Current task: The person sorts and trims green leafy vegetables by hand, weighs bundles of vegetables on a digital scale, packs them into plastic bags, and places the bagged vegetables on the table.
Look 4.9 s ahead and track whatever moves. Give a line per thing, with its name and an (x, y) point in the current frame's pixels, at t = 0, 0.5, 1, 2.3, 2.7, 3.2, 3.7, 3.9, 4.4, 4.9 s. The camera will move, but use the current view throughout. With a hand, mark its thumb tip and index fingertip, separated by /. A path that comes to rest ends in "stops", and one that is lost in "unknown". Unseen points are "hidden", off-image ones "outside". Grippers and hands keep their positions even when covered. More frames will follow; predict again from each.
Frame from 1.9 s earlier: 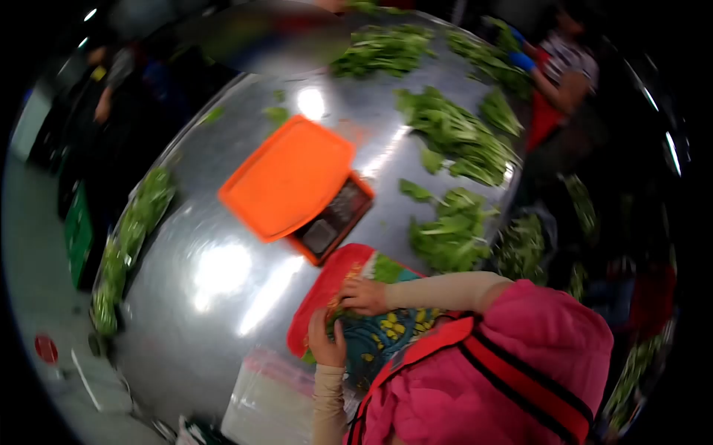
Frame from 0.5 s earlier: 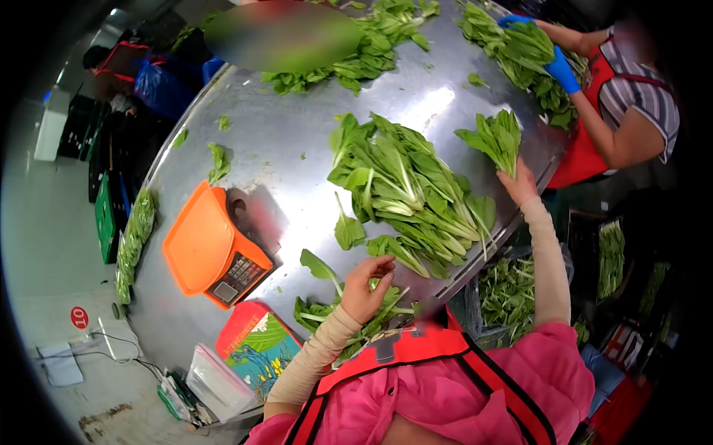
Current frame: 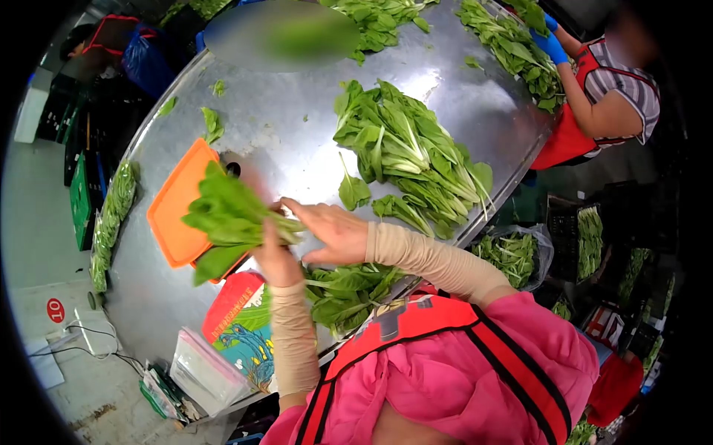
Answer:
bunch of bok choy: (234, 217) (175, 206) (183, 217) stops
small bunch of bok choy: hidden (401, 129) (413, 173) (326, 249) (326, 265) (309, 254) (301, 276) (298, 285) (284, 267) (283, 270)
bok choy stalk: hidden hidden hidden hidden hidden (390, 158) (365, 176) (342, 194) (275, 253) (277, 250)
left hand: (266, 219)/(259, 209) (195, 220)/(167, 209) (344, 248)/(342, 228) (367, 277)/(360, 264) (370, 269)/(361, 264) (348, 263)/(340, 251) (344, 285)/(335, 271) (342, 289)/(332, 275) (327, 273)/(326, 253) (335, 274)/(323, 261)
right hand: (311, 244)/(295, 193) (416, 149)/(424, 142) (428, 200)/(418, 203) (378, 275)/(376, 261) (372, 257)/(366, 257) (410, 176)/(418, 168) (408, 198)/(413, 198) (399, 218)/(403, 220) (351, 278)/(348, 273) (346, 264)/(346, 263)

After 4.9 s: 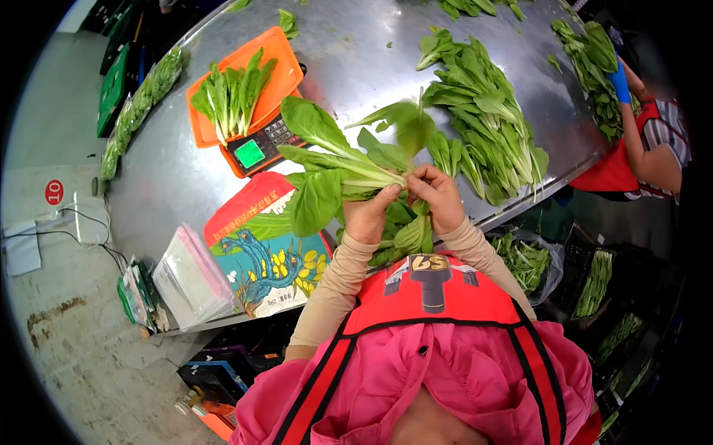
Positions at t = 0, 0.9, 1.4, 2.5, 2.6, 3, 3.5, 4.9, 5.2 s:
small bunch of bok choy: (338, 167) (339, 133) (339, 168) (341, 162) (339, 162) (335, 162) (333, 161) (326, 152) (340, 156)
bok choy stalk: hidden (475, 100) (472, 98) (373, 137) (373, 137) (368, 137) hidden hidden hidden
left hand: (396, 187)/(385, 170) (366, 166)/(365, 140) (374, 191)/(372, 167) (386, 194)/(362, 170) (384, 193)/(360, 169) (382, 191)/(361, 170) (373, 190)/(357, 167) (356, 179)/(355, 158) (362, 182)/(365, 166)
right hand: (409, 181)/(408, 182) (510, 125)/(509, 110) (511, 137)/(513, 115) (400, 207)/(401, 196) (402, 201)/(401, 195) (390, 204)/(394, 186) (394, 194)/(393, 188) (427, 204)/(431, 184) (398, 186)/(400, 180)

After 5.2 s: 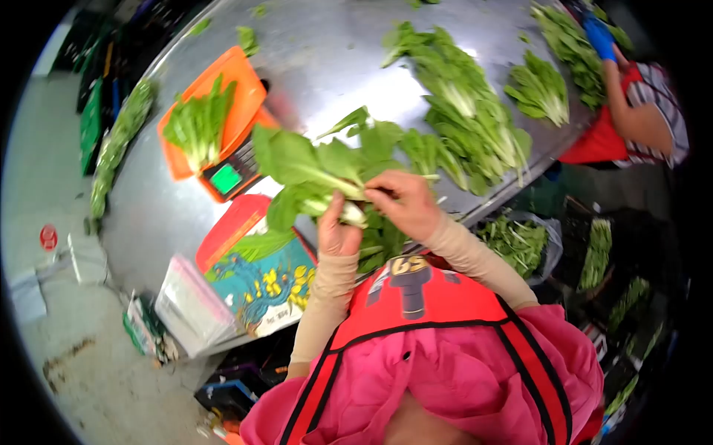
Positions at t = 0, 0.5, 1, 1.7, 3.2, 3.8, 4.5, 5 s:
small bunch of bok choy: (309, 172) (296, 147) (348, 126) (331, 137) (197, 105) hidden hidden hidden
bunch of bok choy: (540, 89) (540, 89) (533, 91) (454, 57) (288, 43) (335, 46) (282, 24) (224, 75)
left hand: (336, 195)/(338, 178) (310, 189)/(308, 161) (354, 154)/(360, 138) (389, 165)/(366, 146) (196, 135)/(184, 136) (265, 224)/(263, 228) stops
right hand: (370, 196)/(372, 189) (445, 170)/(447, 151) (539, 120)/(556, 90) (453, 107)/(462, 77) (228, 121)/(229, 90) (311, 26)/(338, 4) (263, 36)/(239, 22) (247, 85)/(219, 131)

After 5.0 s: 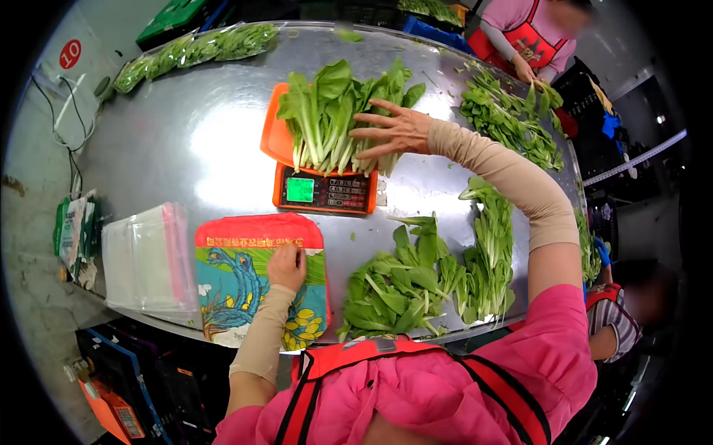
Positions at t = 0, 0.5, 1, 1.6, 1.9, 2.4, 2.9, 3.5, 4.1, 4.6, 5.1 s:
bunch of bok choy: (329, 117) (329, 117) (329, 117) (329, 117) (329, 117) (329, 117) (329, 117) (329, 117) (346, 119) (352, 115) (322, 64)
bok choy stalk: hidden (270, 151) (270, 151) (278, 117) (331, 79) (477, 153) (419, 172) (419, 169) (425, 166) stops
left hand: (302, 252)/(297, 255) (301, 251)/(295, 252) (276, 183)/(286, 184) (292, 166)/(293, 166) (277, 183)/(275, 178) (272, 176)/(266, 166) (425, 209)/(420, 202) (314, 139)/(302, 129) (316, 137)/(310, 136) (356, 136)/(350, 136) (321, 125)/(318, 110)
right hand: (395, 143)/(358, 158) (402, 220)/(403, 212) (342, 201)/(343, 195) (318, 142)/(317, 138) (381, 135)/(367, 128) (468, 190)/(469, 185) (433, 217)/(431, 212) (426, 199)/(442, 188) (370, 141)/(395, 137) (359, 135)/(386, 131) (330, 118)/(368, 80)

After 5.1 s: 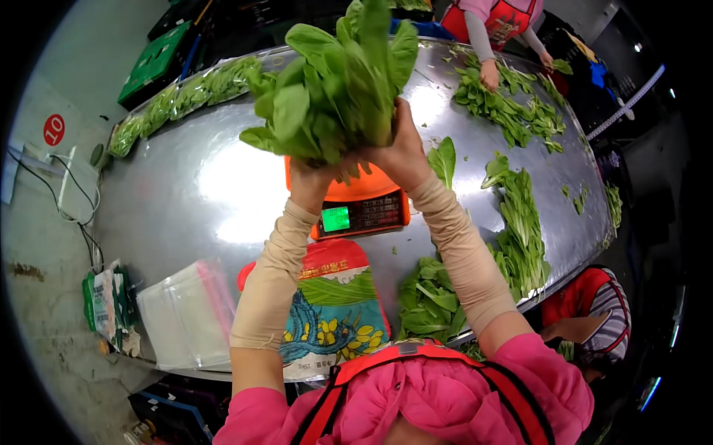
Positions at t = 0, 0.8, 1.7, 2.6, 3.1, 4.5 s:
colorful printed wrapping sheet: (325, 306) (325, 306) (325, 306) (317, 306) (318, 312) (324, 322)
bunch of bok choy: (334, 95) (351, 132) (303, 319) (305, 308) (313, 310) hidden
left hand: (349, 157)/(341, 142) (343, 170)/(339, 150) (312, 350)/(283, 338) (325, 345)/(280, 329) (323, 343)/(282, 323) (325, 340)/(309, 322)
right hand: (357, 149)/(383, 102) (364, 180)/(358, 159) (327, 364)/(334, 326) (358, 340)/(353, 334) (360, 342)/(348, 343) (341, 338)/(314, 318)

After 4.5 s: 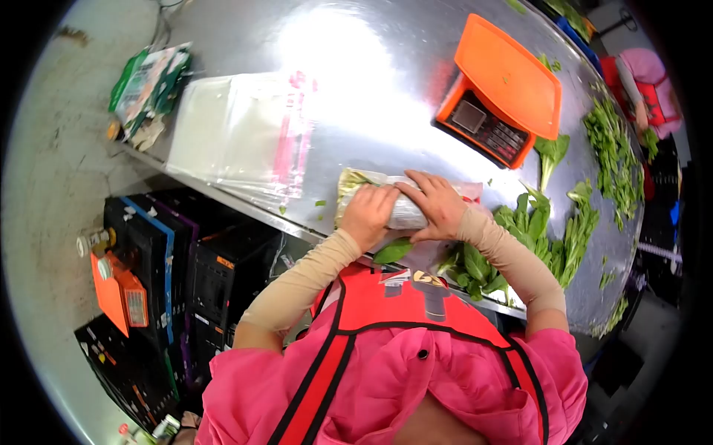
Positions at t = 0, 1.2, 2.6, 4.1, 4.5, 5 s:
colorful printed wrapping sheet: (403, 200) (399, 172) (419, 173) (429, 157) (424, 146) (538, 149)
clear plastic bag: (243, 133) (245, 130) (349, 169) (451, 145) (417, 155) (523, 304)
left hand: (393, 219)/(396, 188) (266, 136)/(261, 136) (347, 156)/(349, 151) (418, 221)/(411, 206) (440, 203)/(442, 201) (461, 299)/(476, 304)
right hand: (414, 226)/(406, 186) (423, 198)/(415, 156) (437, 208)/(439, 168) (453, 160)/(451, 134) (454, 133)/(451, 112) (559, 270)/(581, 281)

